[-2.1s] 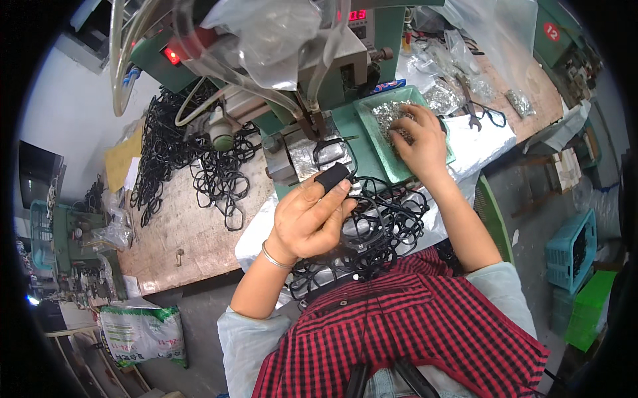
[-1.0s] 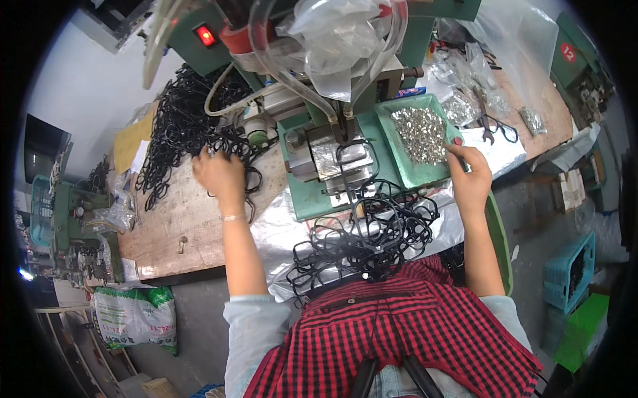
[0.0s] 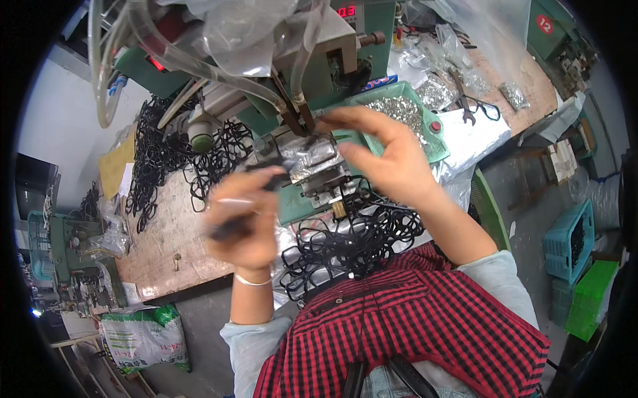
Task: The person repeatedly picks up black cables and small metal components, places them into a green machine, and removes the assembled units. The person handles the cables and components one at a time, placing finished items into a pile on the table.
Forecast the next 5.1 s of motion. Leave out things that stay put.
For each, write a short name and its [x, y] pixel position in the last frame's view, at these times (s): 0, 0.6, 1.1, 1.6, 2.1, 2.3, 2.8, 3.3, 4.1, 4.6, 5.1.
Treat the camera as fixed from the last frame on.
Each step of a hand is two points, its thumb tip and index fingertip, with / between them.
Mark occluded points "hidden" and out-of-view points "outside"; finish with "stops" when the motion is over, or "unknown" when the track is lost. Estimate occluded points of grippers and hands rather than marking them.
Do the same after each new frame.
black eyeglass frame: [254, 201] [334, 186] [336, 188] [336, 188] hidden hidden hidden hidden hidden hidden hidden
black eyeglass frame: hidden hidden hidden [214, 175] [185, 184] [188, 155] [333, 184] [337, 187] [337, 187] hidden hidden
black eyeglass frame: hidden hidden hidden hidden hidden hidden hidden hidden [207, 166] [181, 153] [335, 181]
left hand: [273, 193]/[256, 192] [322, 220]/[329, 214] [228, 161]/[227, 148] [216, 169]/[213, 163] [185, 201]/[170, 192] [184, 167]/[164, 157] [334, 201]/[332, 207] [210, 246]/[196, 247] [215, 156]/[207, 159] [175, 178]/[162, 162] [333, 202]/[337, 201]
right hand: [343, 149]/[330, 116] [369, 115]/[368, 111] [389, 115]/[387, 108] [393, 130]/[387, 122] [314, 138]/[321, 91] [314, 149]/[319, 96] [395, 131]/[397, 123] [400, 116]/[399, 108] [399, 137]/[394, 127] [313, 137]/[318, 96] [393, 130]/[395, 120]

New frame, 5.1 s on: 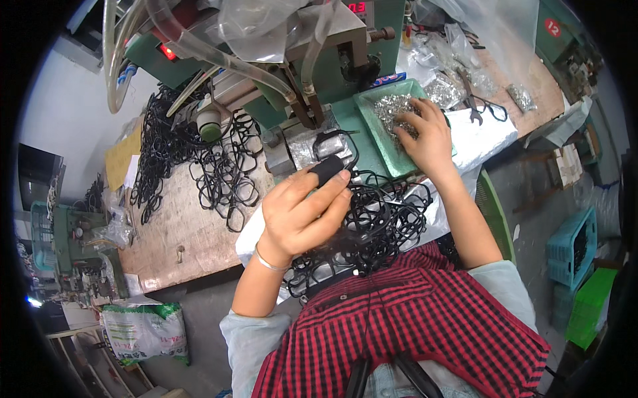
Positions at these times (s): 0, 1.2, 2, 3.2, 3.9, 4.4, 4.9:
black eyeglass frame: hidden [211, 172] [170, 268] [345, 189] [345, 189] hidden hidden
black eyeglass frame: hidden hidden hidden hidden [227, 181] [224, 254] [204, 141]
left hand: [341, 197]/[345, 196] [208, 174]/[208, 179] [159, 317]/[150, 306] [231, 186]/[213, 182] [229, 176]/[229, 177] [220, 273]/[201, 261] [189, 158]/[173, 145]
right hand: [402, 129]/[404, 119] [427, 142]/[424, 133] [325, 140]/[327, 100] [398, 117]/[397, 111] [333, 132]/[337, 95] [319, 147]/[324, 101] [320, 139]/[328, 104]

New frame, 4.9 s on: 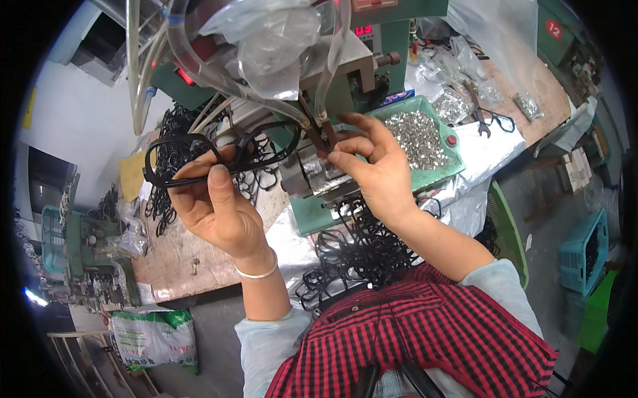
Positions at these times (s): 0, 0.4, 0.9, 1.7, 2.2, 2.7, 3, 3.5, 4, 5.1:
black eyeglass frame: [221, 157] [309, 196] [360, 194] [355, 205] [355, 205] hidden hidden hidden hidden hidden
black eyeglass frame: hidden hidden hidden [230, 193] [229, 190] [240, 196] [355, 198] [354, 197] [354, 197] hidden
black eyeglass frame: hidden hidden hidden hidden hidden hidden hidden hidden [218, 189] [223, 174]
left hand: [209, 174]/[193, 161] [305, 208]/[298, 205] [353, 219]/[355, 212] [238, 196]/[232, 196] [231, 192]/[228, 193] [242, 204]/[225, 190] [349, 214]/[352, 215] [320, 244]/[317, 242] [222, 195]/[215, 198] [221, 191]/[203, 179]
right hand: [333, 156]/[340, 122] [373, 146]/[365, 118] [427, 157]/[431, 146] [426, 147]/[426, 141] [345, 147]/[349, 115] [347, 165]/[342, 128] [413, 145]/[415, 137] [416, 125]/[415, 117] [414, 136]/[414, 128] [343, 157]/[339, 122]

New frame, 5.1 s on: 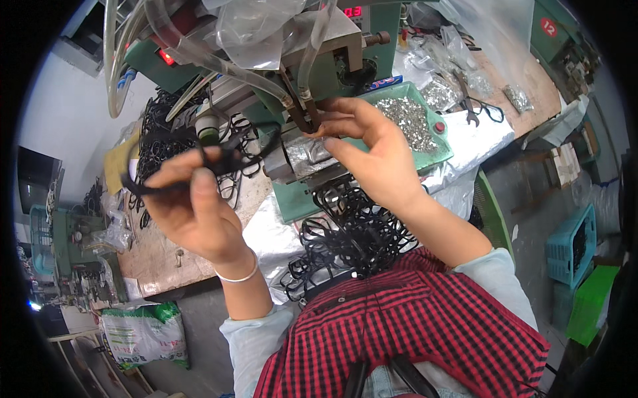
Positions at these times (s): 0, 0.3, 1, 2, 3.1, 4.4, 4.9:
black eyeglass frame: [201, 159] [340, 182] [343, 189] [343, 189] hidden hidden hidden
black eyeglass frame: hidden hidden hidden [225, 182] [345, 172] [349, 193] hidden
left hand: [200, 178]/[182, 166] [337, 198]/[333, 201] [192, 177]/[188, 172] [220, 185]/[215, 185] [346, 203]/[344, 203] [216, 205]/[216, 212] [194, 139]/[199, 140]
right hand: [329, 142]/[325, 106] [399, 132]/[401, 119] [405, 123]/[404, 115] [335, 134]/[340, 101] [405, 127]/[407, 120] [335, 131]/[337, 96] [321, 136]/[338, 83]

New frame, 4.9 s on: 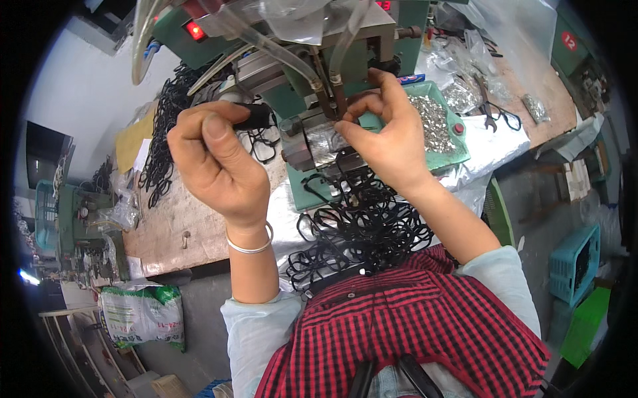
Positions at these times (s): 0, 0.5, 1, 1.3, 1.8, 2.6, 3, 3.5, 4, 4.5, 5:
black eyeglass frame: hidden hidden [223, 159] [224, 158] [350, 172] [359, 179] [359, 179] [359, 179] hidden hidden hidden
black eyeglass frame: hidden hidden hidden hidden [224, 193] [224, 193] [224, 193] [228, 174] [235, 142] [355, 174] [370, 176]
left hand: [216, 116]/[220, 119] [424, 147]/[415, 127] [223, 161]/[216, 162] [230, 163]/[220, 166] [343, 198]/[349, 196] [401, 269]/[393, 241] [224, 184]/[230, 163] [230, 178]/[226, 179] [236, 147]/[218, 140] [355, 191]/[358, 190] [213, 190]/[207, 185]
right hand: [343, 126]/[362, 75] [432, 119]/[413, 114] [412, 122]/[409, 111] [432, 144]/[437, 134] [428, 110]/[428, 106] [427, 114]/[426, 105] [442, 122]/[441, 114] [354, 122]/[357, 92] [350, 136]/[350, 102] [406, 119]/[408, 111] [457, 119]/[452, 114]

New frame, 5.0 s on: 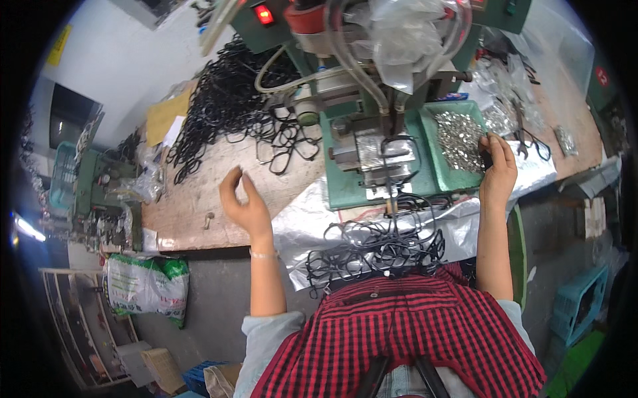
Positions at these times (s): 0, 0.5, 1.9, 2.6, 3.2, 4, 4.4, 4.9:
black eyeglass frame: hidden [282, 123] [274, 141] [402, 186] [398, 190] [400, 188] [400, 188] hidden
black eyeglass frame: hidden hidden hidden [252, 172] [252, 172] [252, 172] [263, 159] [268, 94]
left hand: [247, 177]/[241, 171] [286, 127]/[283, 128] [274, 139]/[268, 105] [391, 184]/[410, 192] [381, 170]/[401, 175] [259, 169]/[258, 163] [270, 167]/[267, 155] [266, 110]/[258, 87]
right hand: [491, 140]/[487, 133] [454, 129]/[455, 122] [418, 134]/[416, 120] [431, 133]/[432, 102] [419, 220]/[425, 219] [458, 162]/[460, 156] [427, 141]/[425, 128] [389, 140]/[400, 103]

